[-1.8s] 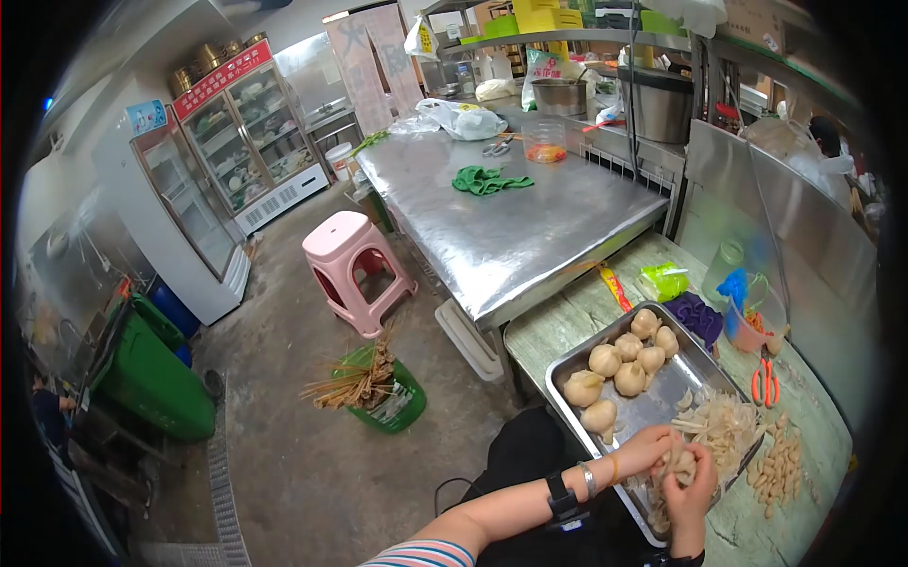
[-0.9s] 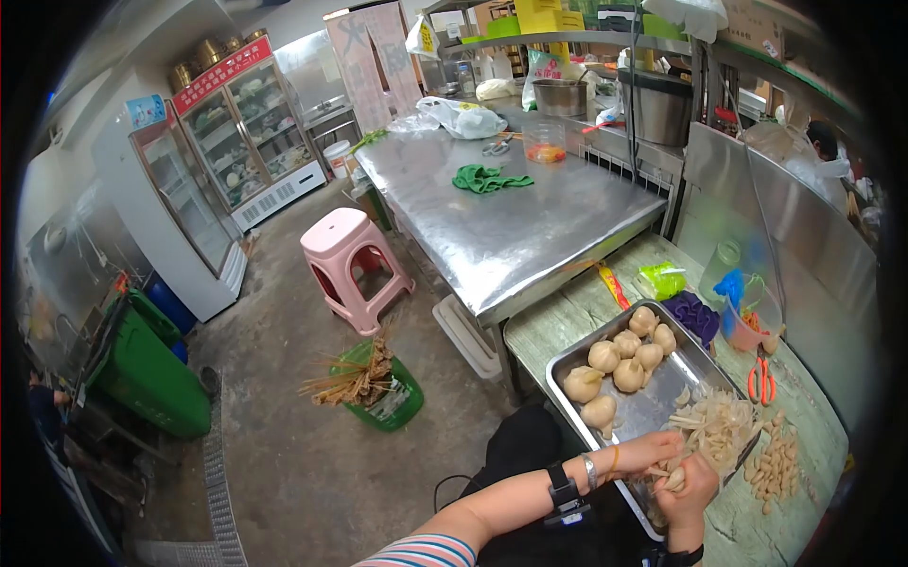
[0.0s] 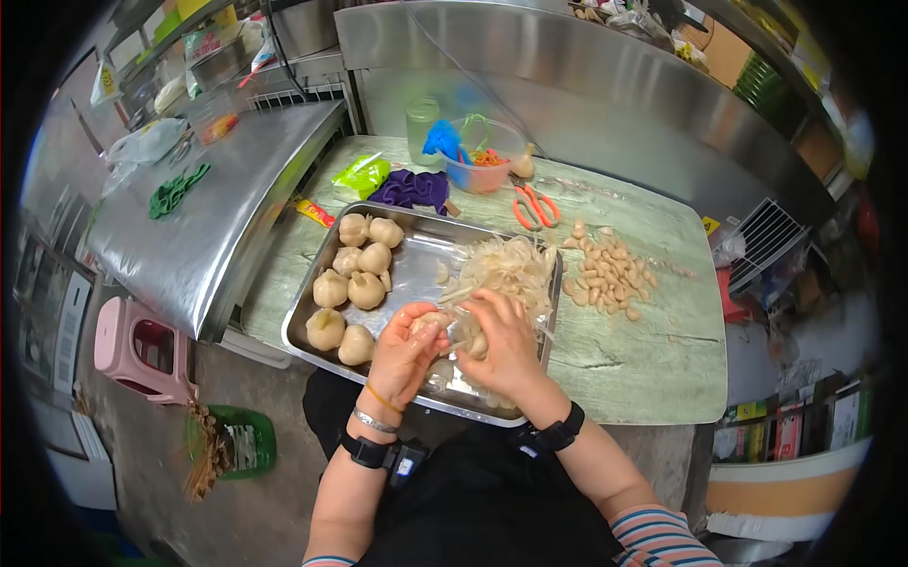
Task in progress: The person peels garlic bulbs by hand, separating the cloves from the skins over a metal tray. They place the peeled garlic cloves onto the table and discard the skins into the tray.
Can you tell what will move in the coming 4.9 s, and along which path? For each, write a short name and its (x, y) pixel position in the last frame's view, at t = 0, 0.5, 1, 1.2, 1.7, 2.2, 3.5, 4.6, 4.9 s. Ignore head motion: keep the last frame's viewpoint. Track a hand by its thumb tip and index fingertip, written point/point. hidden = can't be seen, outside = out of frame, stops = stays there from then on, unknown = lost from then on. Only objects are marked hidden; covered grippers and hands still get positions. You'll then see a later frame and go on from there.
partly peeled garlic bulb: (461, 335) hidden hidden hidden hidden (474, 360) (474, 360) (474, 360) hidden
garlic clove: (426, 326) (446, 330) (452, 336) (445, 337) (460, 340) (449, 328) (465, 333) (477, 322) (488, 313)
left hand: (433, 321)/(434, 304) (446, 329)/(450, 314) (461, 339)/(461, 323) (464, 338)/(458, 325) (461, 339)/(469, 324) (437, 318)/(455, 315) (449, 325)/(452, 329) (435, 323)/(437, 328) (462, 345)/(465, 333)
right hand: (470, 345)/(470, 308) (472, 338)/(473, 333) (468, 345)/(472, 342) (471, 339)/(480, 336) (471, 339)/(475, 336) (485, 322)/(485, 317) (472, 332)/(462, 318) (485, 320)/(477, 308) (495, 314)/(493, 296)

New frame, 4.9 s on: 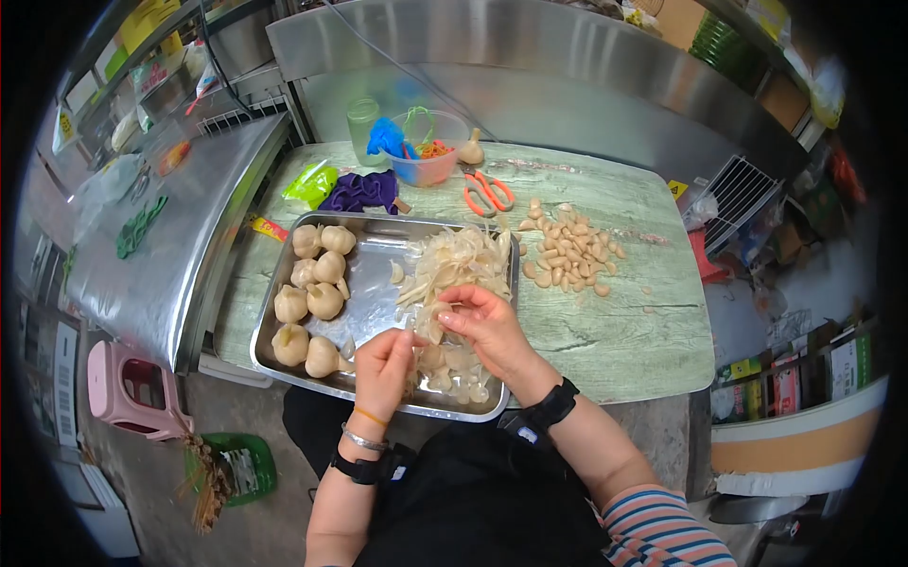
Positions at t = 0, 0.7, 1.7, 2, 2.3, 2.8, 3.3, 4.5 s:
garlic clove: (441, 309) (422, 330) (439, 313) (424, 329) (421, 323) (454, 305) hidden hidden
left hand: (420, 345)/(422, 331) (410, 334)/(411, 328) (429, 352)/(429, 352) (412, 332)/(415, 325) (408, 331)/(407, 326) (412, 332)/(409, 327) (382, 317)/(410, 296) (413, 329)/(408, 314)
right hand: (448, 310)/(444, 290) (426, 337)/(423, 320) (439, 316)/(439, 303) (428, 336)/(429, 319) (425, 328)/(423, 312) (458, 289)/(449, 294) (414, 346)/(416, 324) (421, 342)/(423, 324)

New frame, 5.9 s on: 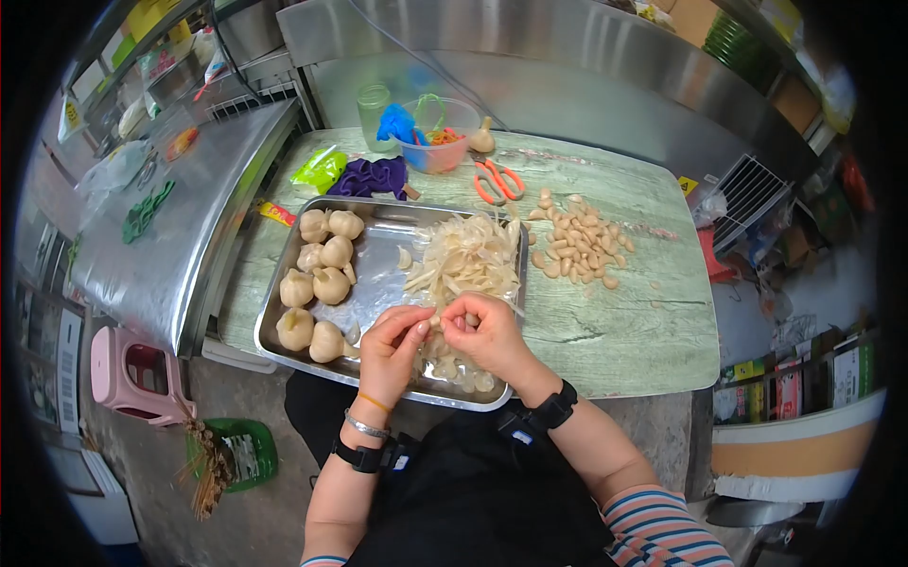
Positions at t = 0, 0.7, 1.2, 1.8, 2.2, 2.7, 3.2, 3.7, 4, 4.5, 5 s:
garlic clove: (434, 320) (436, 321) (410, 313) (426, 321) (426, 319) (426, 318) (422, 316) (428, 317) hidden hidden hidden
left hand: (424, 322)/(431, 309) (426, 322)/(432, 307) (403, 305)/(423, 296) (418, 313)/(427, 301) (419, 314)/(417, 305) (418, 314)/(416, 303) (408, 305)/(420, 301) (409, 312)/(419, 302) (427, 345)/(436, 326) (403, 316)/(401, 296) (409, 315)/(403, 293)
right hand: (441, 322)/(448, 322) (443, 320)/(445, 320) (447, 311)/(447, 313) (432, 323)/(437, 317) (436, 313)/(437, 311) (439, 309)/(437, 311) (436, 317)/(438, 315) (426, 322)/(421, 304) (467, 283)/(464, 275) (441, 313)/(437, 289) (433, 330)/(430, 295)

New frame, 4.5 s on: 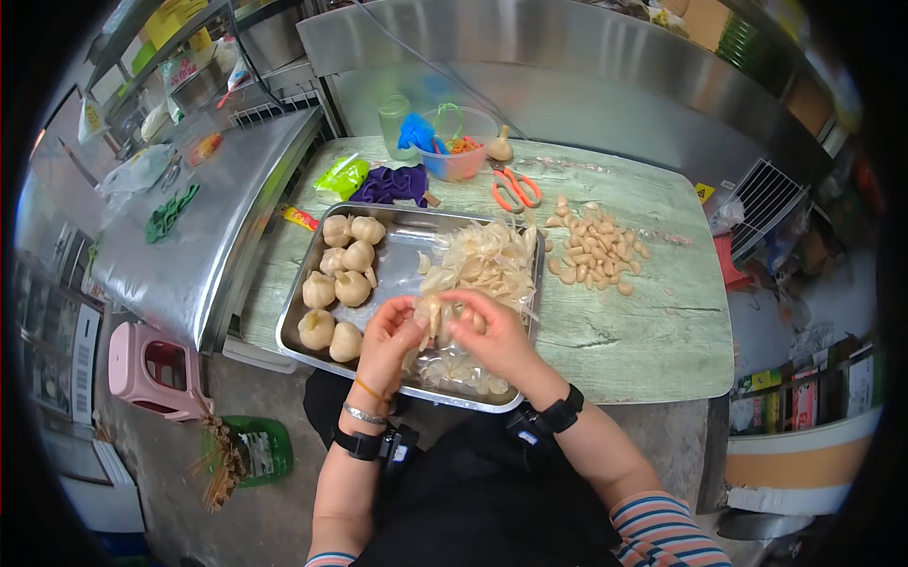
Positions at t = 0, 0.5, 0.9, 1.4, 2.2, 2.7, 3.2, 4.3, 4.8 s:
partly peeled garlic bulb: (430, 313) (446, 315) (431, 318) (430, 321) (429, 324) (439, 337) (450, 351) stops
garlic clove: hidden hidden hidden hidden (457, 316) (454, 317) (435, 317) (437, 315) (436, 304)
left hand: (420, 318)/(419, 299) (426, 317)/(421, 296) (435, 329)/(426, 296) (439, 329)/(430, 297) (441, 330)/(428, 309) (459, 324)/(452, 305) (438, 324)/(432, 305) (431, 316)/(436, 292) (427, 311)/(434, 297)
right hand: (458, 316)/(454, 293) (449, 332)/(447, 298) (442, 338)/(438, 304) (437, 328)/(444, 304) (461, 298)/(448, 307) (460, 300)/(453, 308) (448, 322)/(448, 314) (454, 311)/(452, 308) (468, 300)/(469, 295)

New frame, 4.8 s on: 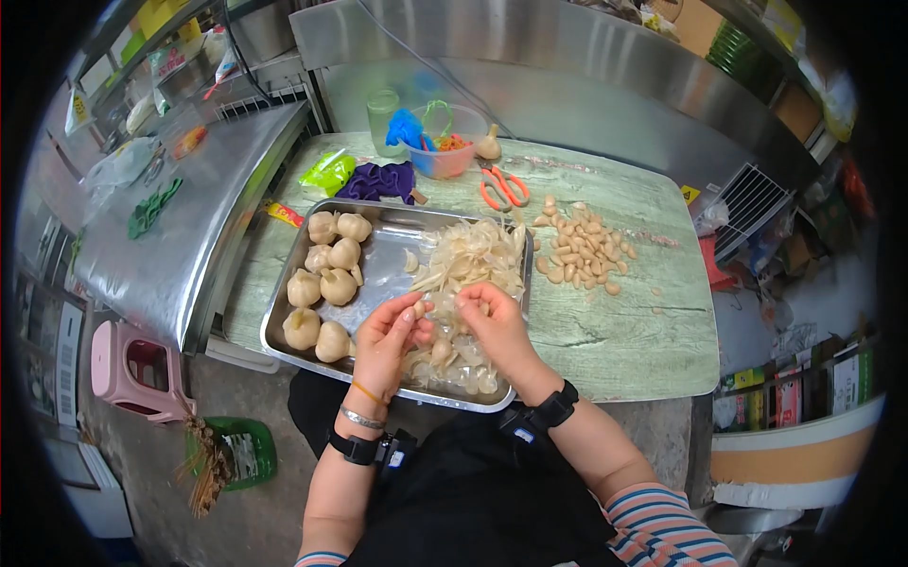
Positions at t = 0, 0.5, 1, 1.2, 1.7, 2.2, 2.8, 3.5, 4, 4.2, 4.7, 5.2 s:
partly peeled garlic bulb: (441, 350) (441, 350) (422, 323) (427, 328) (431, 332) (422, 328) (433, 324) (406, 309) (428, 320) (407, 320) hidden hidden
garlic clove: (426, 303) (480, 310) hidden hidden hidden hidden hidden hidden hidden hidden hidden hidden
garlic clove: hidden hidden hidden hidden hidden hidden hidden hidden hidden (451, 313) (426, 318) (421, 321)
left hand: (417, 310)/(423, 295) (429, 331)/(413, 300) (402, 314)/(411, 307) (410, 320)/(415, 306) (422, 325)/(417, 322) (406, 303)/(414, 318) (424, 324)/(421, 303) (405, 313)/(398, 295) (424, 322)/(427, 307) (408, 310)/(407, 296) (418, 312)/(421, 303) (422, 315)/(418, 303)
right hand: (457, 299)/(458, 294) (473, 285)/(465, 287) (438, 323)/(436, 298) (426, 338)/(428, 304) (427, 346)/(433, 329) (426, 345)/(437, 330) (432, 341)/(438, 327) (436, 323)/(444, 294) (449, 309)/(442, 312) (460, 301)/(443, 307) (441, 321)/(430, 309) (441, 323)/(437, 319)

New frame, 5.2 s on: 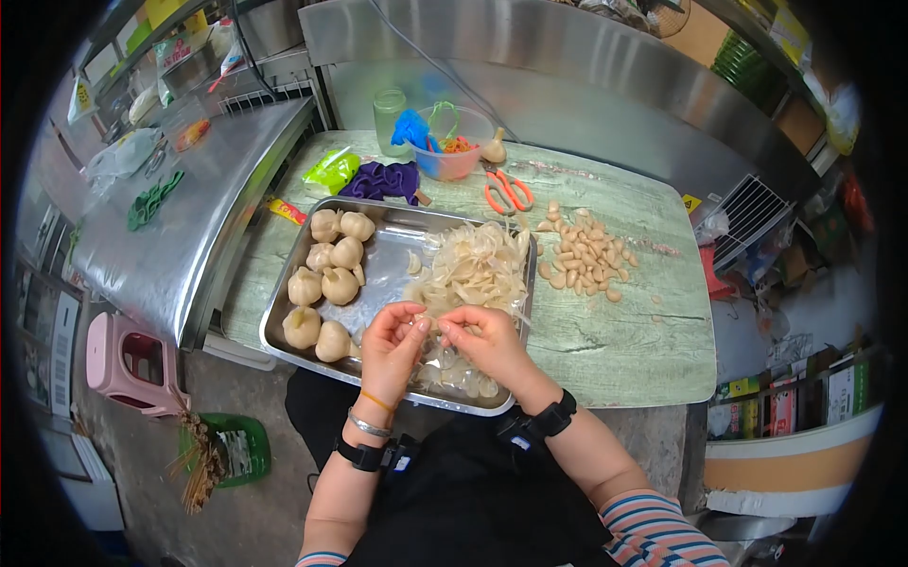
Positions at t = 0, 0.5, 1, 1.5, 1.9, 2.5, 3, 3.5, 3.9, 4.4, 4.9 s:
garlic clove: (424, 323) (442, 327) (433, 322) (444, 323) (445, 330) (447, 328) (418, 313) (425, 335) (422, 327) (417, 320) (438, 335)
left hand: (426, 318)/(422, 305) (442, 322)/(453, 315) (416, 314)/(438, 308) (432, 317)/(439, 313) (431, 323)/(439, 318) (440, 323)/(446, 319) (408, 306)/(425, 304) (371, 297)/(414, 282) (417, 322)/(417, 282) (426, 324)/(413, 307) (441, 342)/(435, 325)
right hand: (444, 326)/(440, 321) (448, 332)/(451, 330) (452, 320)/(443, 321) (456, 328)/(453, 327) (464, 326)/(460, 328) (456, 328)/(454, 331) (456, 302)/(455, 305) (443, 324)/(445, 321) (429, 346)/(428, 322) (441, 336)/(438, 316) (450, 335)/(451, 331)

